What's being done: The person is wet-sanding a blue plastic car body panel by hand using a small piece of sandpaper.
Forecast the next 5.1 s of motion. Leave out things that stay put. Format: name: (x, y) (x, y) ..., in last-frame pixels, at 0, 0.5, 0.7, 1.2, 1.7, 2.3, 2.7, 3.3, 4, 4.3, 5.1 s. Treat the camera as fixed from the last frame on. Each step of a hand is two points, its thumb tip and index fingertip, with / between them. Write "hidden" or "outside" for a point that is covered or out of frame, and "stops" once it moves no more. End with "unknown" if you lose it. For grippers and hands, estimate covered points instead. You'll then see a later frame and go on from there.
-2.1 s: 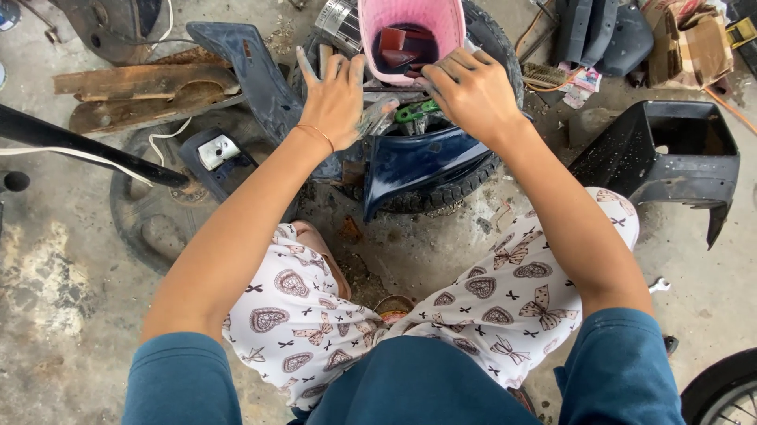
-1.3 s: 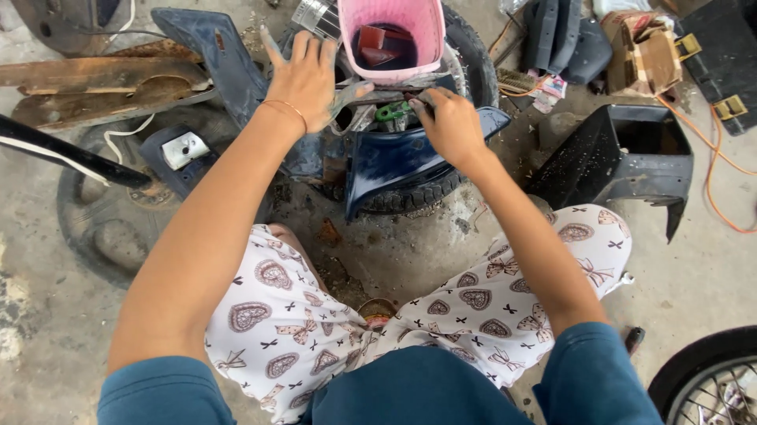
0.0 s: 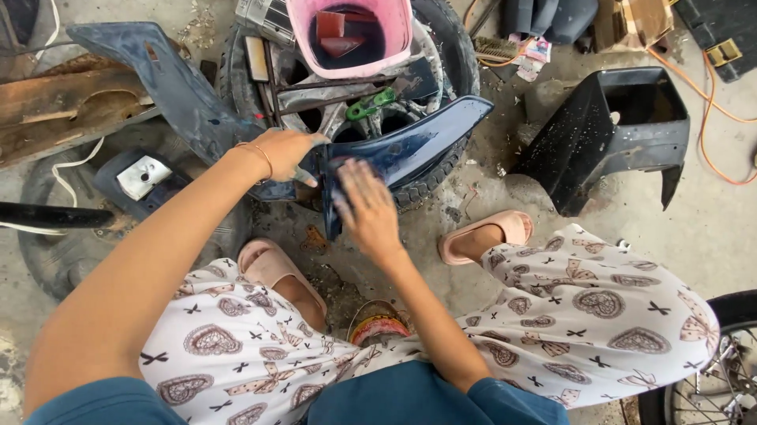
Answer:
blue plastic body panel: (272, 171) (273, 165) (274, 165) (272, 163) (273, 158) (275, 155) (279, 160) (282, 158) (278, 158) (278, 159) (284, 152)
small reddish-brown sandpaper piece: (352, 175) (380, 155) (345, 166) (421, 133) (425, 135) (349, 191) (432, 133) (457, 118) (461, 105) (441, 118) (456, 101)
left hand: (313, 187)/(322, 139) (312, 184)/(323, 142) (310, 186)/(320, 144) (309, 182)/(324, 139) (307, 195)/(339, 133) (315, 201)/(340, 134) (340, 225)/(339, 139) (336, 224)/(340, 144) (335, 221)/(337, 141) (334, 220)/(338, 143) (342, 222)/(341, 137)
right hand: (334, 197)/(337, 168) (352, 179)/(369, 144) (331, 195)/(338, 166) (394, 152)/(413, 125) (394, 154)/(417, 128) (319, 219)/(333, 184) (403, 158)/(426, 130) (433, 138)/(453, 113) (438, 131)/(456, 103) (412, 139)/(436, 113) (420, 112)/(451, 96)

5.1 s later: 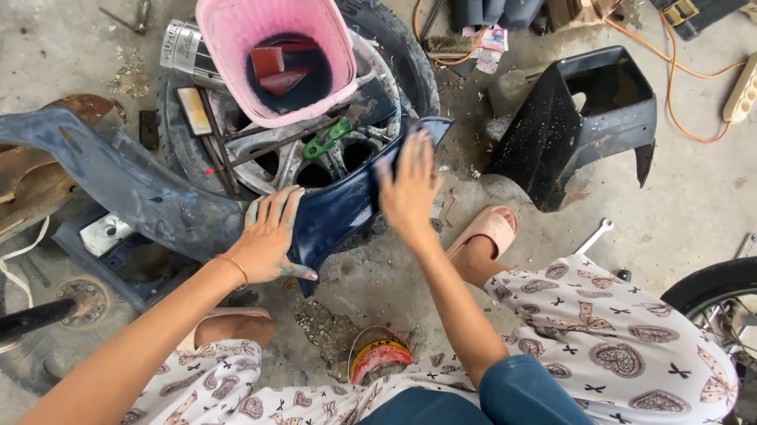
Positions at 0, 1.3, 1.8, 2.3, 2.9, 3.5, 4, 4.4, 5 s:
small reddish-brown sandpaper piece: (418, 137) (364, 185) (390, 166) (412, 148) (339, 222) (340, 222) (339, 220) (339, 222) (380, 173)
left hand: (319, 280)/(302, 191) (315, 284)/(296, 188) (310, 284)/(300, 189) (312, 282)/(298, 189) (314, 284)/(301, 188) (313, 281)/(302, 191) (302, 268)/(305, 184) (322, 286)/(307, 189) (304, 269)/(307, 184)
right hand: (381, 156)/(411, 131) (325, 217)/(354, 176) (346, 191)/(380, 155) (376, 165)/(405, 139) (304, 268)/(323, 223) (306, 265)/(325, 223) (304, 269)/(324, 222) (307, 270)/(326, 225) (340, 202)/(371, 166)

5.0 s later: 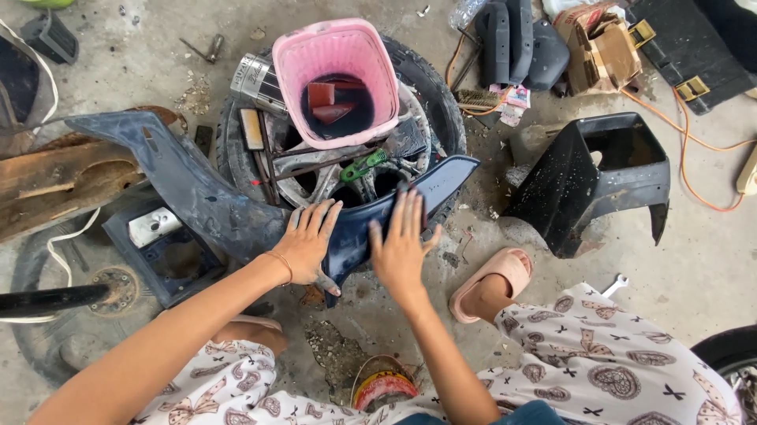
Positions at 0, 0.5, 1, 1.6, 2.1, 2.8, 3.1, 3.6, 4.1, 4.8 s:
small reddish-brown sandpaper piece: (409, 198) (368, 220) (368, 220) (366, 220) (369, 218) (491, 158) (492, 158) (487, 166) (389, 208) (354, 236)
left hand: (325, 283)/(341, 202) (323, 284)/(340, 205) (326, 288)/(339, 206) (330, 291)/(339, 205) (327, 286)/(339, 205) (350, 299)/(340, 201) (344, 301)/(340, 204) (346, 301)/(341, 204) (343, 302)/(341, 206) (322, 283)/(336, 209)
right hand: (370, 220)/(401, 192) (335, 256)/(361, 221) (333, 257)/(359, 221) (334, 258)/(357, 222) (333, 257)/(359, 221) (452, 161)/(490, 156) (450, 161)/(489, 160) (482, 167)/(488, 167) (358, 234)/(382, 204) (340, 269)/(343, 243)

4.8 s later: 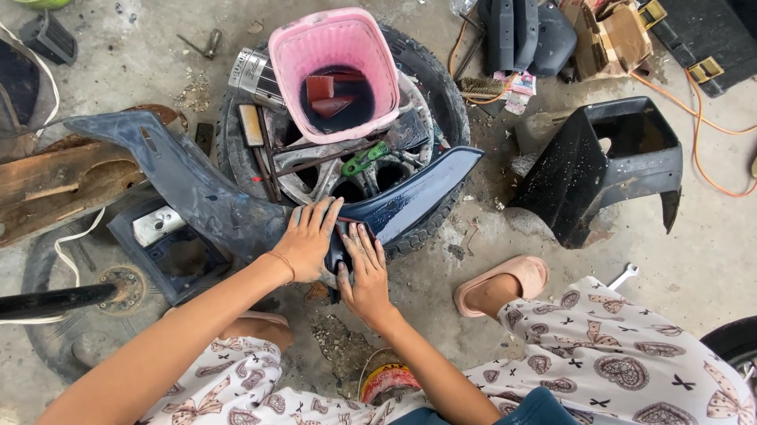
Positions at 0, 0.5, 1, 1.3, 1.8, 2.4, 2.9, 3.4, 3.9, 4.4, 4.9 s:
small reddish-brown sandpaper piece: (354, 229) (353, 229) (351, 229) (350, 229) (353, 230) (354, 228) (355, 228) (353, 227) (459, 155) (402, 196) (352, 228)
left hand: (324, 276)/(336, 203) (322, 278)/(338, 203) (327, 284)/(337, 202) (324, 282)/(336, 203) (323, 281)/(338, 203) (326, 281)/(339, 202) (329, 283)/(339, 202) (327, 282)/(340, 201) (343, 297)/(339, 198) (349, 293)/(341, 201) (326, 270)/(338, 203)
right hand: (341, 263)/(343, 237) (343, 264)/(344, 237) (342, 265)/(342, 237) (342, 264)/(343, 237) (344, 264)/(344, 237) (344, 263)/(345, 236) (346, 263)/(346, 236) (343, 263)/(344, 235) (424, 172)/(454, 152) (364, 224)/(396, 188) (310, 275)/(342, 232)

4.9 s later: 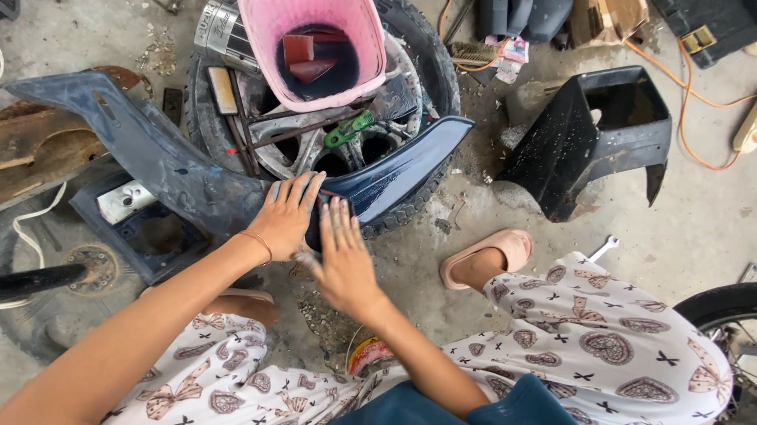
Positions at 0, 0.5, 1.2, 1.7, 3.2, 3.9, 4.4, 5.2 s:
blue plastic body panel: (257, 205) (259, 210) (260, 206) (262, 209) (262, 208) (260, 206) (259, 204) (242, 211)
small reddish-brown sandpaper piece: (335, 203) (415, 155) (426, 150) (341, 202) (450, 124) (456, 131) (342, 205) (348, 68)
left hand: (310, 246)/(320, 176) (330, 274)/(324, 176) (339, 269)/(325, 169) (309, 252)/(325, 178) (335, 269)/(325, 174) (334, 268)/(323, 171) (326, 273)/(321, 175) (315, 219)/(270, 149)
right hand: (291, 253)/(324, 208) (372, 176)/(409, 145) (382, 172)/(421, 141) (307, 243)/(332, 203) (416, 141)/(446, 121) (424, 146)/(452, 125) (348, 233)/(334, 206) (348, 61)/(350, 51)

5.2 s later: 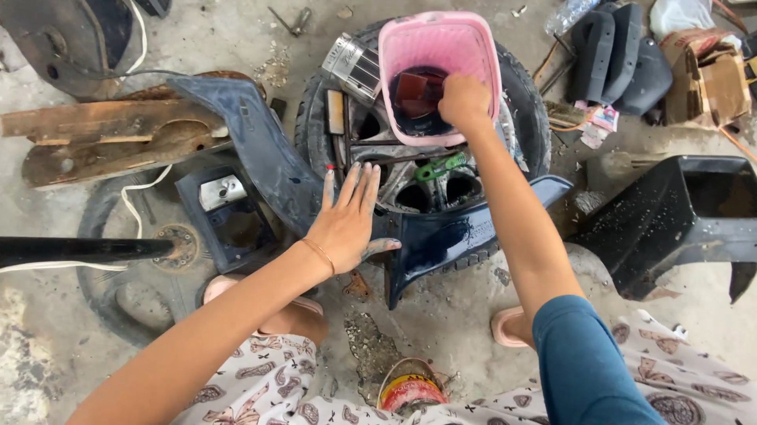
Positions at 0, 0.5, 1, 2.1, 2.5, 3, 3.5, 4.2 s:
small reddish-brown sandpaper piece: (447, 106) (524, 223) (426, 254) (493, 215) (546, 185) (553, 188) (535, 189) (549, 188)
left hand: (402, 243)/(378, 169) (413, 244)/(404, 181) (413, 210)/(410, 211) (412, 212)/(401, 214) (412, 210)/(399, 216) stops
right hand: (450, 100)/(453, 92) (510, 224)/(512, 208) (401, 276)/(410, 248) (439, 223)/(486, 200) (507, 186)/(542, 170) (533, 195)/(545, 174) (513, 200)/(534, 180) (527, 184)/(544, 167)

